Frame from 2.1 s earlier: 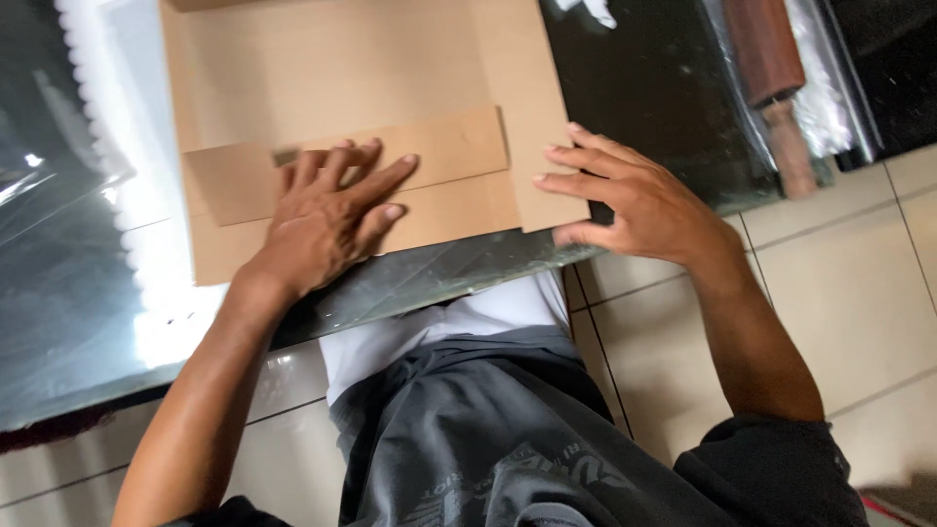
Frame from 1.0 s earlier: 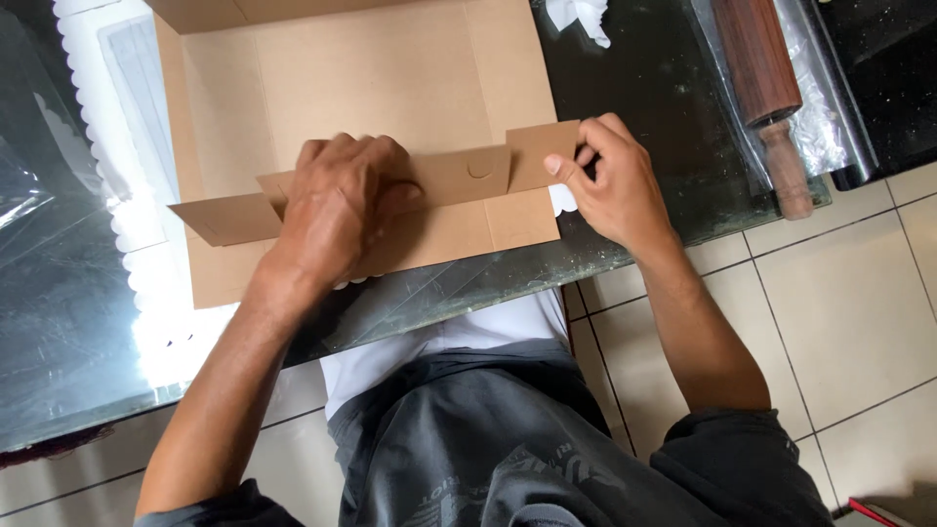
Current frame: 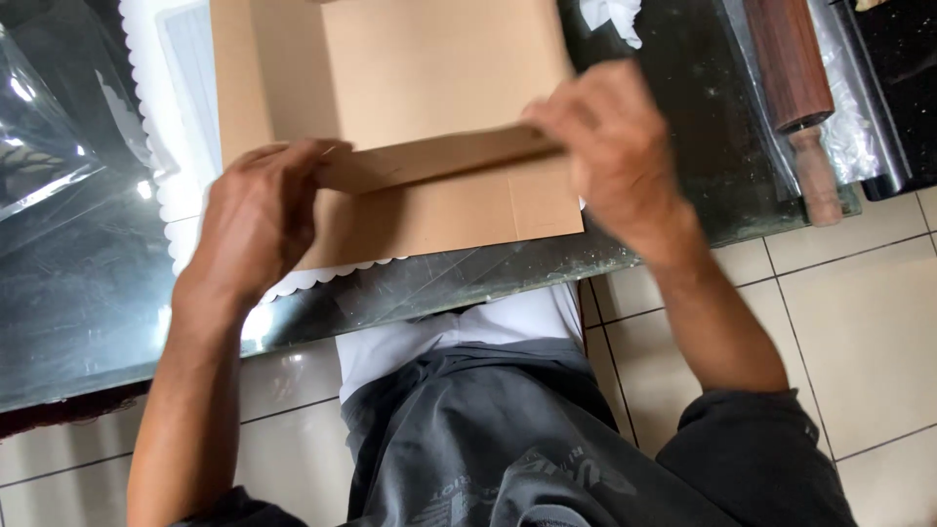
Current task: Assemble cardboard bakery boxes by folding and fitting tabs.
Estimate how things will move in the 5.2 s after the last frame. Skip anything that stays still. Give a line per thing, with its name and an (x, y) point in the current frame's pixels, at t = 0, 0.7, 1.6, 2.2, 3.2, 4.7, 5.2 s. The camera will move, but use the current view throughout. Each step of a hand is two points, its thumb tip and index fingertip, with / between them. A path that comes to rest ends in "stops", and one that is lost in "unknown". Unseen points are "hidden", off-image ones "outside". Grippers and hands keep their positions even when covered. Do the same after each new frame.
brown cardboard box: (410, 76) (400, 5) outside (378, 6) (361, 25) (351, 67) (361, 71)
left hand: (317, 176)/(344, 144) (436, 53)/outside (450, 33)/(444, 44) (456, 43)/(444, 28) (465, 88)/(467, 76) (562, 117)/(502, 76) (495, 117)/(481, 118)
right hand: (567, 117)/(529, 115) (463, 78)/outside (502, 33)/(505, 27) (494, 54)/(507, 41) (512, 61)/(526, 23) (466, 13)/(490, 11) (481, 43)/(493, 47)

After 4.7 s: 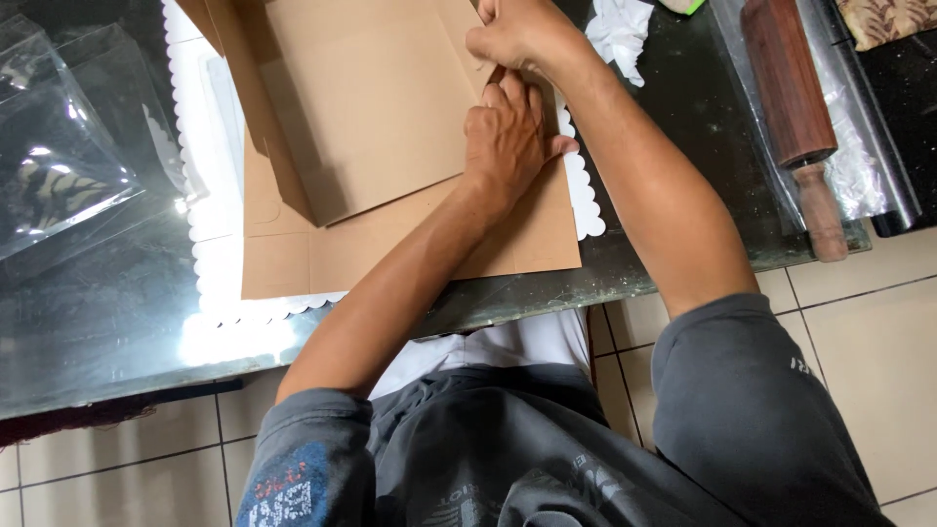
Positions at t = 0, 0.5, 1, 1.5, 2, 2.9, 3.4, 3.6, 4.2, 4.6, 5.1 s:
brown cardboard box: (366, 95) (376, 102) (382, 84) (382, 83) (380, 86) (371, 84) (356, 96) (355, 96) (391, 98) (328, 92) (407, 58)
left hand: (574, 146)/(515, 105) (507, 148)/(493, 148) (445, 130)/(433, 169) (474, 181)/(452, 182) (471, 181)/(454, 188) (482, 186)/(466, 176) (492, 184)/(485, 172) (500, 188)/(488, 173) (460, 202)/(487, 123) (446, 142)/(457, 87) (417, 85)/(420, 77)
right hand: (480, 42)/(504, 42) (495, 73)/(506, 77) (481, 97)/(501, 117) (495, 161)/(516, 172) (500, 175)/(522, 188) (494, 175)/(508, 186) (512, 175)/(521, 178) (509, 177)/(515, 180) unknown

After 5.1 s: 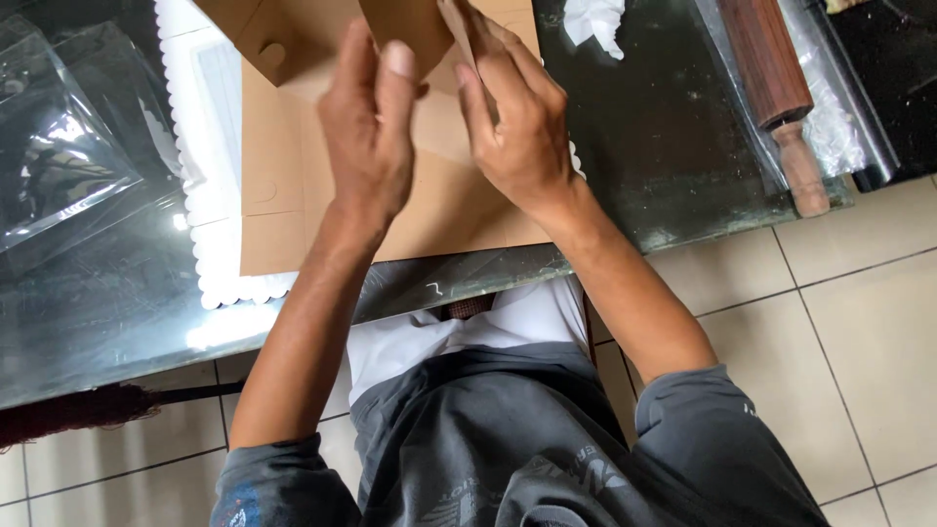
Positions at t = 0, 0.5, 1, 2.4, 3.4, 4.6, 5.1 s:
brown cardboard box: (388, 29) (379, 36) (376, 31) (341, 60) (337, 91) (326, 87) (343, 81)
left hand: (399, 55)/(402, 48) (419, 60)/(418, 53) (431, 62)/(424, 62) (464, 84)/(468, 82) (509, 144)/(500, 133) (465, 162)/(452, 152) (461, 164)/(451, 169)
right hand: (459, 68)/(455, 17) (475, 63)/(481, 56) (469, 60)/(478, 62) (507, 86)/(525, 3) (482, 95)/(501, 100) (483, 149)/(490, 151) (485, 145)/(492, 148)

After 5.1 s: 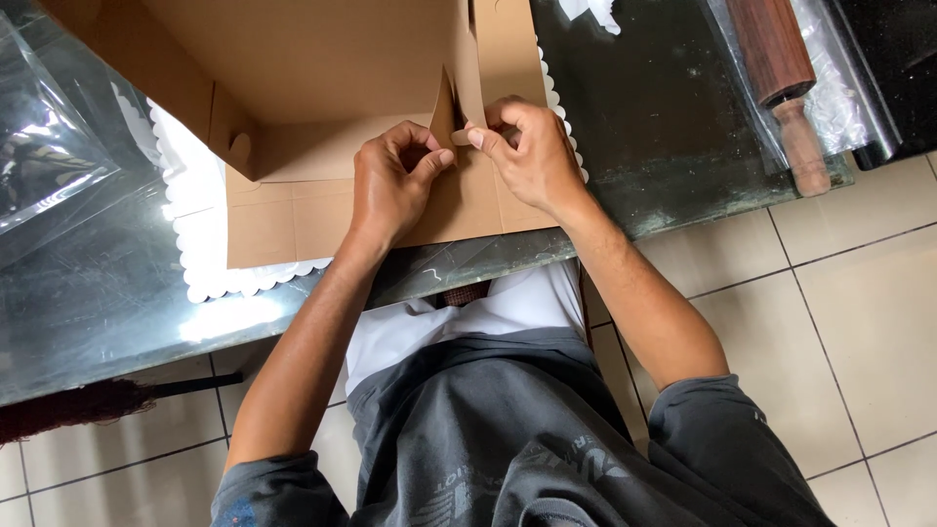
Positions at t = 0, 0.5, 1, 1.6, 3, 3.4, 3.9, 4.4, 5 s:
brown cardboard box: (315, 66) (328, 65) (308, 76) (280, 74) hidden outside outside outside hidden
brown cardboard box blank: (344, 212) (344, 212) (344, 212) (344, 212) (344, 212) (365, 111) (357, 105) outside (361, 94)
left hand: (447, 152)/(437, 158) (449, 154)/(439, 158) (459, 156)/(452, 136) (456, 147)/(452, 136) unknown
right hand: (471, 132)/(479, 135) (469, 139)/(474, 137) (482, 143)/(491, 143) (471, 152)/(476, 152) (465, 212)/(449, 161) (456, 239)/(431, 184) (457, 245)/(434, 195) (564, 102)/(562, 77) (546, 144)/(537, 136)

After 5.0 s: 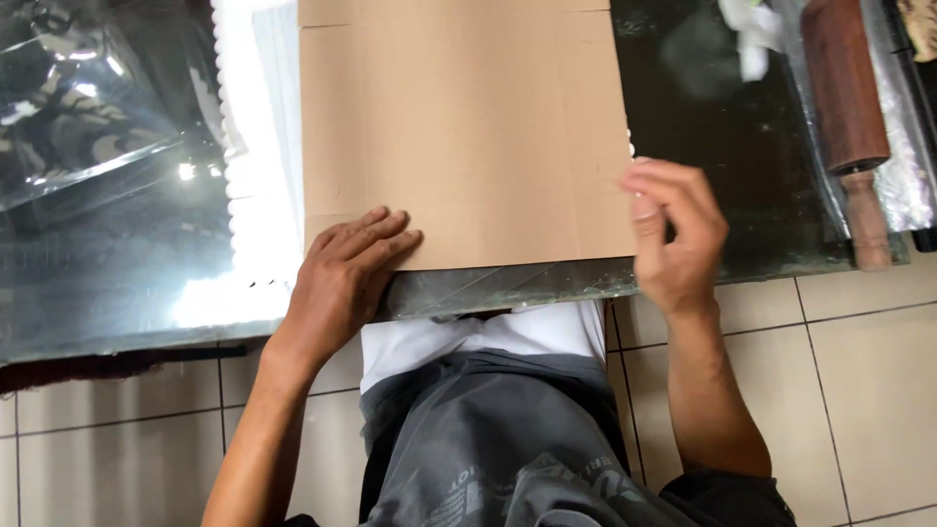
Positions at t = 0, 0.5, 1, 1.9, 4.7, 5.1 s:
left hand: (392, 261)/(413, 231) (396, 265)/(420, 235) (391, 195)/(394, 153) (497, 193)/(478, 121) (312, 88)/(320, 67) (300, 68)/(345, 48)
right hand: (651, 188)/(638, 177) (529, 267)/(513, 215) (528, 188)/(526, 155) (441, 42)/outside (465, 119)/(446, 29) (489, 190)/(404, 172)

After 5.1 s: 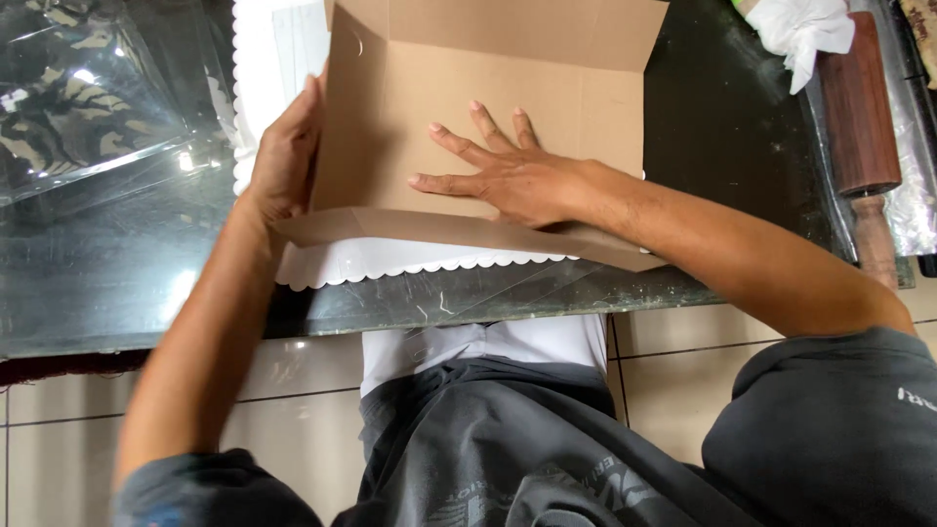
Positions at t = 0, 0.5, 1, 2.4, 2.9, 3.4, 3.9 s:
brown cardboard box blank: (483, 132) (490, 131) (498, 141) (505, 145) (490, 149) (493, 150) (504, 150)
left hand: (307, 76)/(354, 54) (318, 69)/(366, 56) (443, 169)/(435, 88) (391, 106)/(365, 48) (316, 15)/(297, 9) outside (433, 61)/(408, 11)
right hand: (501, 201)/(413, 183) (469, 239)/(425, 177) (464, 259)/(439, 191) (538, 83)/(561, 33) (544, 89)/(563, 39) stops

